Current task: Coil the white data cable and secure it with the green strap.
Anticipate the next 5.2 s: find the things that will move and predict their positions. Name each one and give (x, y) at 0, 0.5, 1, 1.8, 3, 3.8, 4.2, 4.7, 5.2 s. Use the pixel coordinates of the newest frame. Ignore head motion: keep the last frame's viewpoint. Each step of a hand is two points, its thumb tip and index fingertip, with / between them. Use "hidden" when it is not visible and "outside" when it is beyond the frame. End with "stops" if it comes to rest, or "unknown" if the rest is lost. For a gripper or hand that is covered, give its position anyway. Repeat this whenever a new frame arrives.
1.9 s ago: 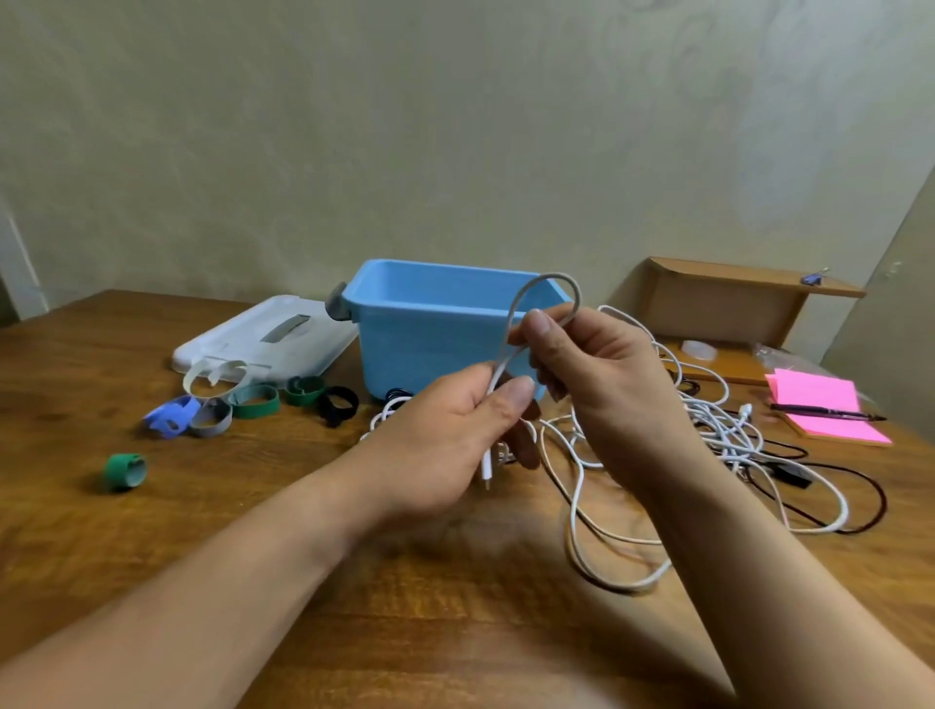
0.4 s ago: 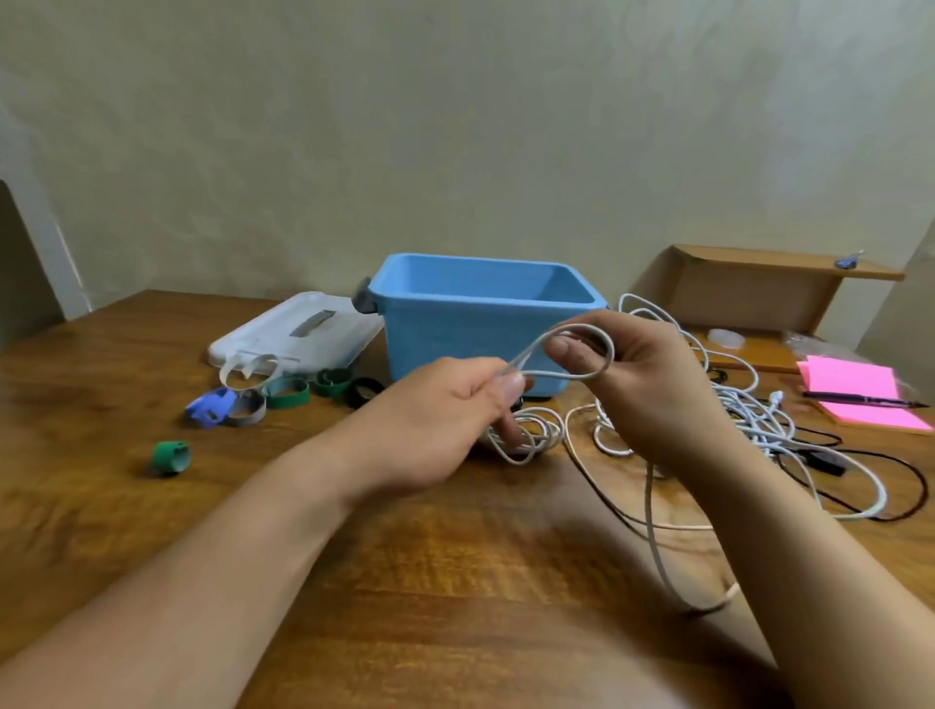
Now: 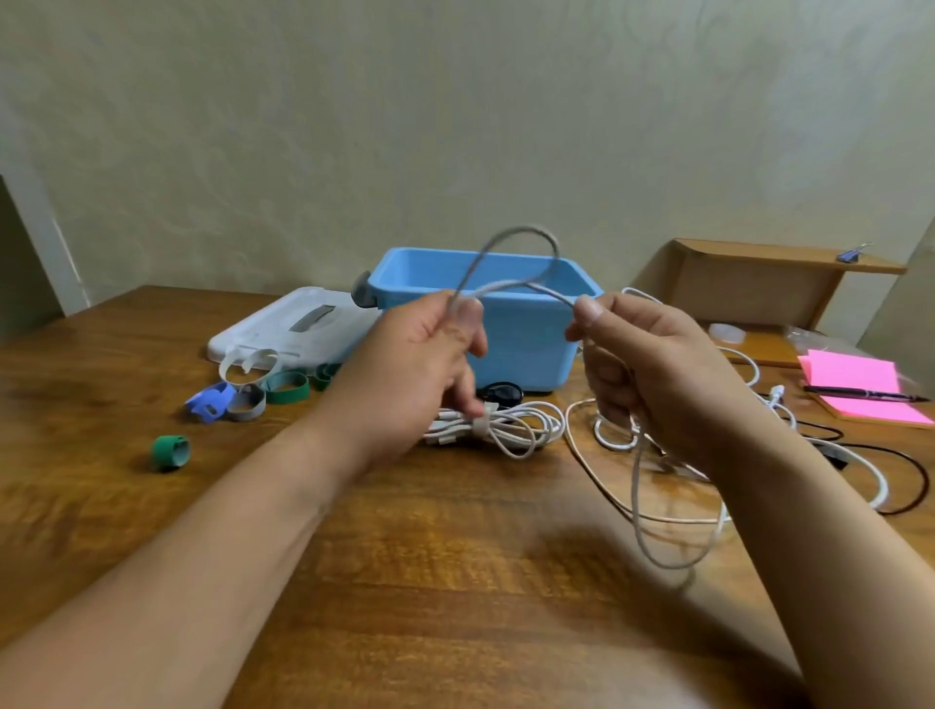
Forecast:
white USB data cable: (475, 291) (517, 331) (551, 360) (373, 263) (453, 306) (471, 303) (299, 253) (520, 358) (393, 289)
left hand: (471, 298)/(473, 351) (528, 349)/(532, 391) (560, 380)/(561, 429) (388, 269)/(398, 317) (466, 308)/(472, 354) (487, 307)/(514, 330) (320, 248)/(341, 280) (559, 373)/(545, 380) (421, 291)/(434, 308)
right hand: (580, 312)/(570, 344) (554, 326)/(545, 332) (540, 322)/(518, 320) (508, 433)/(525, 442) (545, 336)/(542, 344) (494, 374)/(522, 354) (533, 386)/(556, 408) (569, 308)/(564, 331) (554, 339)/(550, 360)

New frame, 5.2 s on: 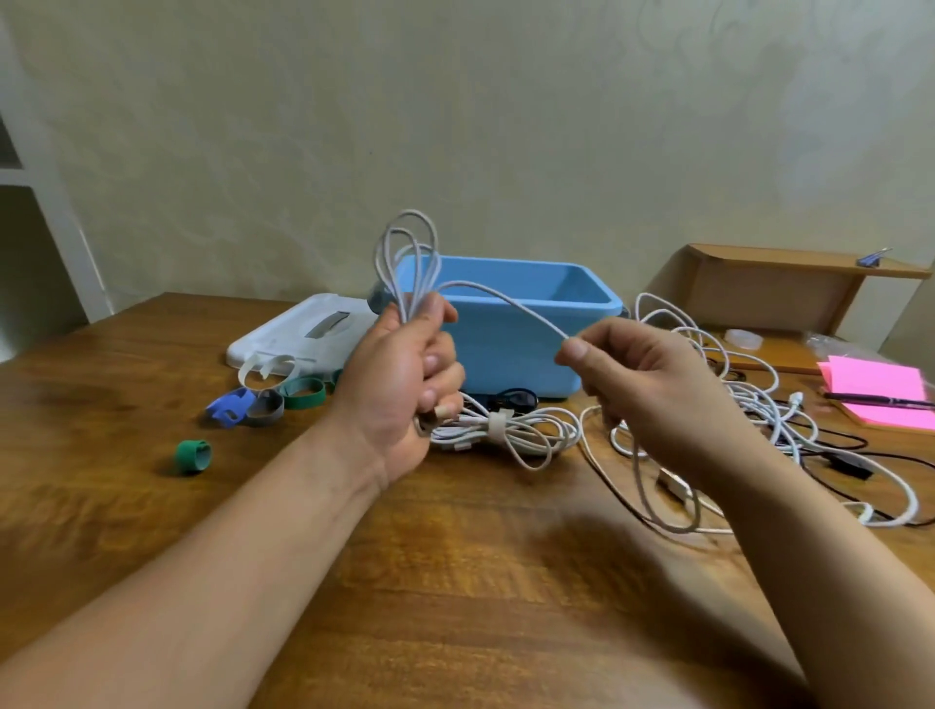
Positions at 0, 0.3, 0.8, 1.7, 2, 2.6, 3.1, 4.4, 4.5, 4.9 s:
white USB data cable: (411, 297) (497, 346) (393, 289) (505, 348) (513, 366) (413, 296) (500, 355) (432, 311) (495, 338) (469, 328)
left hand: (438, 298)/(451, 315) (539, 330)/(533, 360) (410, 283)/(441, 313) (527, 348)/(534, 375) (539, 376)/(536, 398) (443, 300)/(443, 308) (542, 339)/(545, 358) (460, 314)/(456, 346) (522, 346)/(522, 387) (500, 338)/(506, 367)
right hand: (571, 346)/(567, 366) (528, 365)/(541, 374) (512, 408)/(513, 398) (535, 402)/(536, 405) (534, 392)/(525, 376) (590, 337)/(569, 372) (533, 371)/(507, 365) (529, 422)/(523, 431) (530, 393)/(533, 385) (574, 351)/(553, 354)

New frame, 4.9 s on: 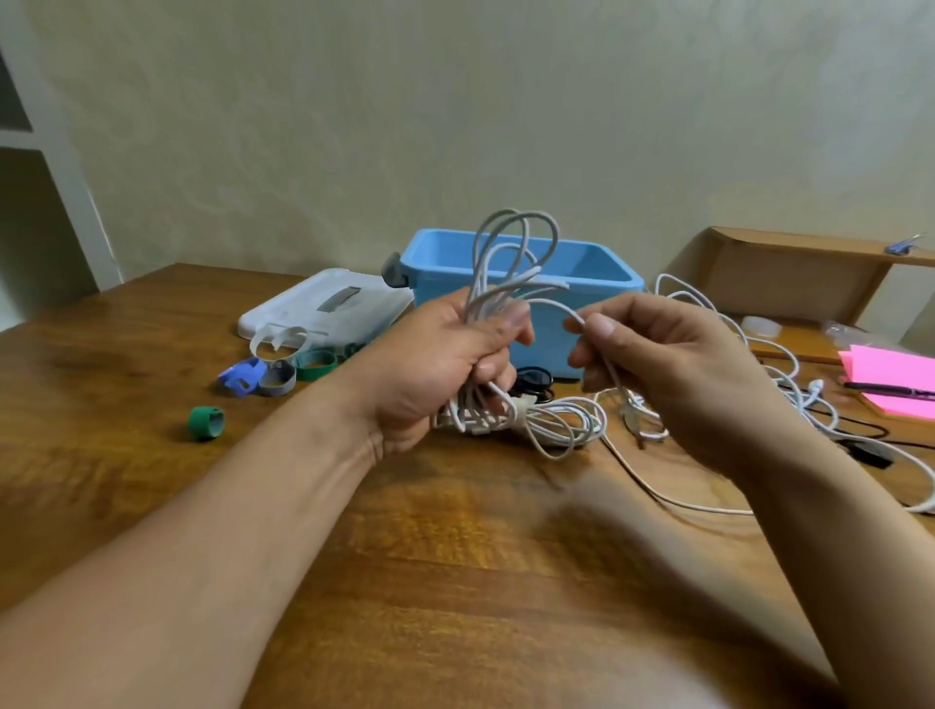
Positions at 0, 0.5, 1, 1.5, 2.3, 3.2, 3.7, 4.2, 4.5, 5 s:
white USB data cable: (489, 300) (535, 351) (559, 380) (604, 388) (573, 380) (79, 266) (329, 278) (385, 306) (361, 287) (383, 311)
green strap: (206, 422) (206, 422) (206, 422) (206, 422) (206, 422) (328, 373) (399, 344) (432, 337) (420, 350) (423, 339)
left hand: (522, 310)/(526, 340) (581, 374)/(576, 361) (625, 413)/(631, 458) (630, 392)/(617, 421) (592, 382)/(580, 426) (110, 260)/(140, 302) (363, 297)/(360, 314) (417, 325)/(421, 340) (385, 303)/(391, 316) (407, 335)/(405, 351)
right hand: (598, 326)/(575, 329) (575, 336)/(570, 330) (548, 375)/(520, 293) (628, 270)/(605, 317) (645, 214)/(611, 287) (185, 407)/(235, 402) (391, 354)/(399, 329) (437, 347)/(433, 331) (425, 356)/(427, 344) (421, 352)/(418, 334)

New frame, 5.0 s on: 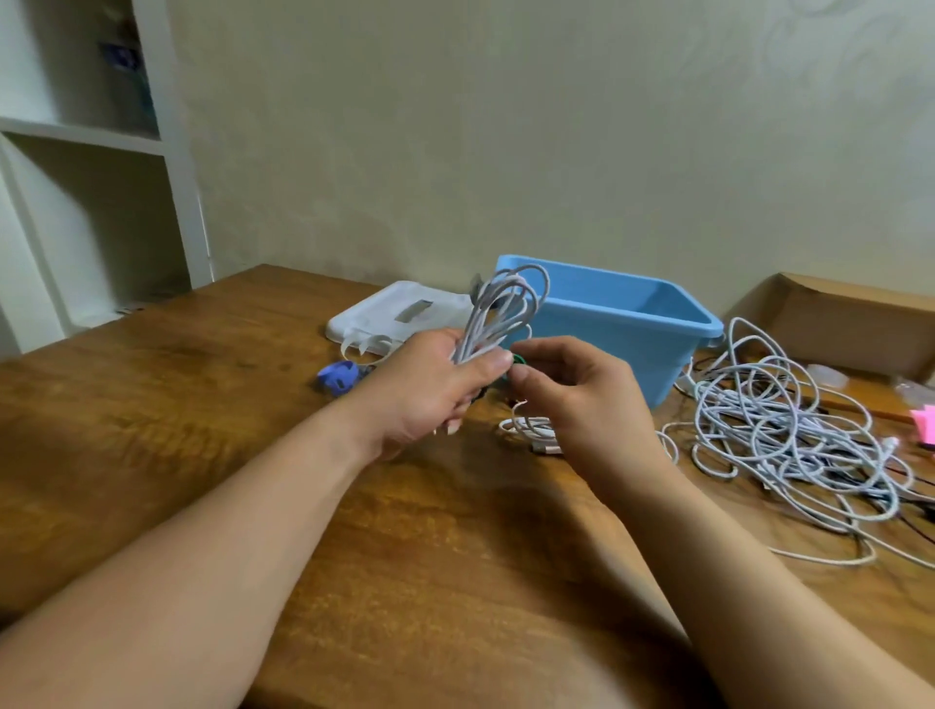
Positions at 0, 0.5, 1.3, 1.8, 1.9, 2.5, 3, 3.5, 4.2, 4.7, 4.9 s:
white USB data cable: (481, 332) (512, 333) (494, 315) (535, 342) (539, 346) (548, 346) (546, 334) (547, 338) (555, 335) (567, 341) (552, 337)
green strap: (516, 361) (527, 369) (528, 330) (503, 365) (507, 364) (515, 359) (526, 339) stops
left hand: (503, 356)/(495, 370) (513, 345)/(506, 357) (508, 328)/(516, 347) (526, 392)/(534, 385) (535, 413)/(548, 389) (527, 398)/(563, 378) (513, 317)/(560, 323) (517, 315)/(558, 331) (532, 312)/(539, 320) (541, 363)/(546, 325) (526, 350)/(528, 322)
right hand: (514, 373)/(512, 356) (545, 367)/(534, 372) (534, 349)/(529, 352) (515, 373)/(512, 394) (518, 375)/(516, 395) (532, 363)/(537, 370) (540, 350)/(556, 353) (542, 352)/(532, 344) (554, 345)/(538, 351) (558, 353)/(549, 368) (553, 358)/(539, 358)

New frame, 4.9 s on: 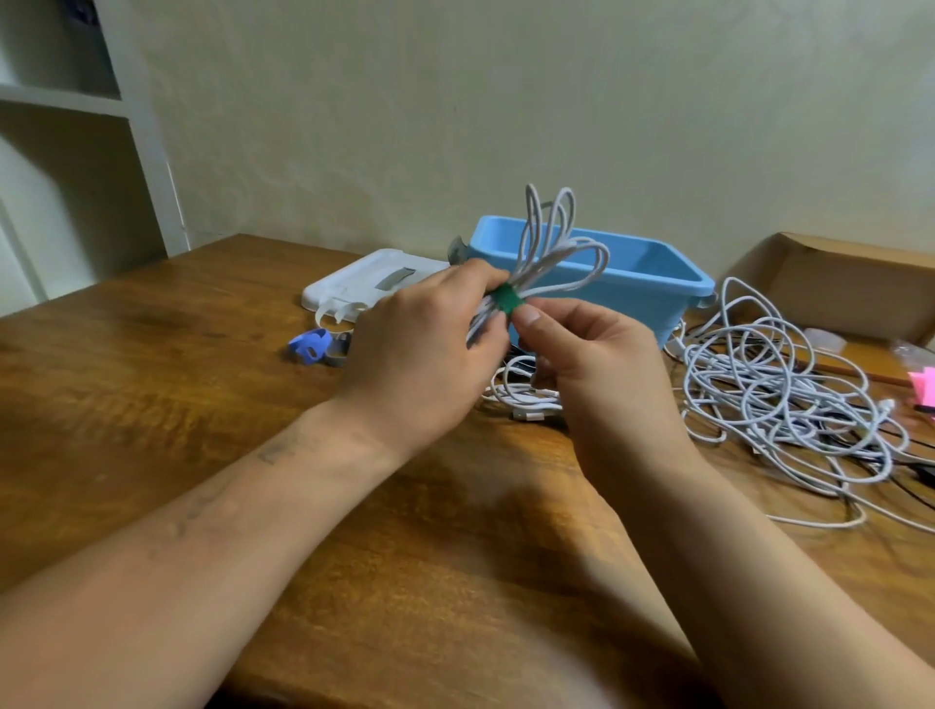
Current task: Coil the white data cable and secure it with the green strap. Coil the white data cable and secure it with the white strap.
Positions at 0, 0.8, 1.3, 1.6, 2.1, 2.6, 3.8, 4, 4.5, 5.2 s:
white USB data cable: (517, 285) (551, 294) (555, 298) (661, 251) (551, 364) (628, 360) stops
green strap: (505, 298) (509, 294) (535, 294) (544, 316) (557, 348) (568, 375) stops
long white data cable: (770, 395) (770, 395) (770, 395) (770, 395) (770, 395) (770, 395) (770, 395) (770, 395) (770, 395) (826, 383)
left hand: (499, 308)/(502, 279) (501, 287)/(532, 310) (519, 287)/(532, 365) (476, 275)/(487, 326) (495, 307)/(501, 341) (515, 316)/(522, 340) (669, 340)/(690, 341) (680, 345)/(699, 355) (707, 371)/(728, 382) (813, 419)/(785, 371)
right hand: (530, 316)/(515, 318) (531, 303)/(542, 329) (548, 284)/(528, 320) (626, 245)/(627, 269) (571, 367)/(561, 365) (605, 338)/(596, 342) (680, 461)/(705, 443) (710, 473)/(729, 479) outside/(914, 412) outside

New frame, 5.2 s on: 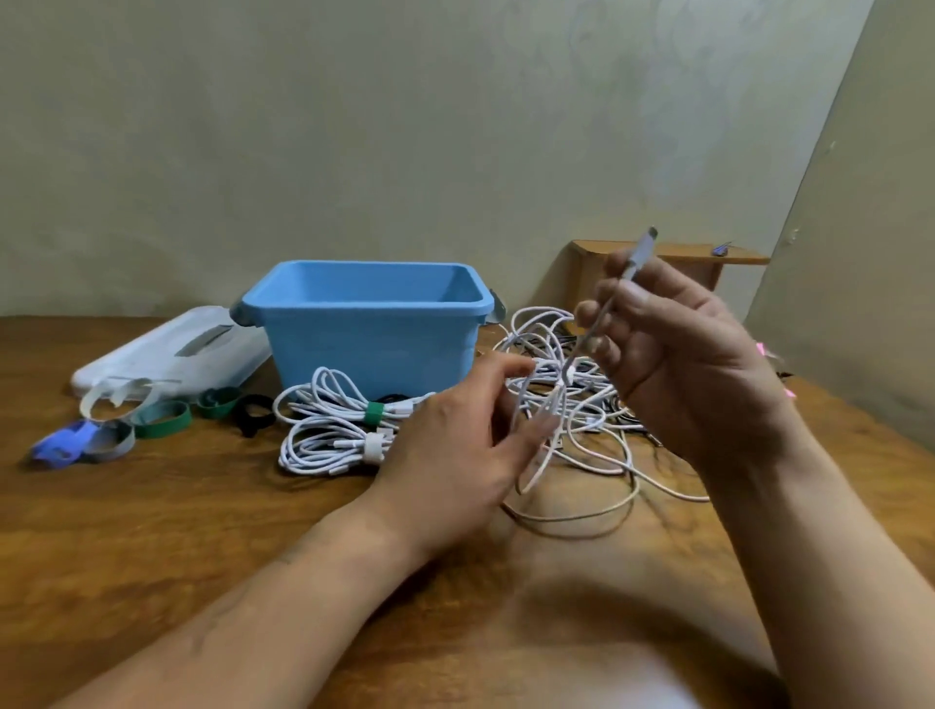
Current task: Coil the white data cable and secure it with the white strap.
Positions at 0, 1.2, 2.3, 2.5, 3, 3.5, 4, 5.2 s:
long white data cable: (562, 383) (553, 272) (412, 262) (403, 290) (214, 280) (395, 306) (440, 349) (400, 304)
left hand: (557, 418)/(537, 377) (276, 240)/(320, 267) (346, 269)/(394, 309) (406, 302)/(446, 325) (222, 241)/(258, 273) (385, 310)/(399, 352) (440, 359)/(415, 358) (393, 310)/(418, 338)
right hand: (618, 296)/(605, 258) (612, 303)/(613, 305) (435, 323)/(434, 329) (400, 370)/(388, 352) (462, 391)/(504, 398) (482, 338)/(523, 381) (466, 338)/(466, 392) (432, 313)/(436, 323)

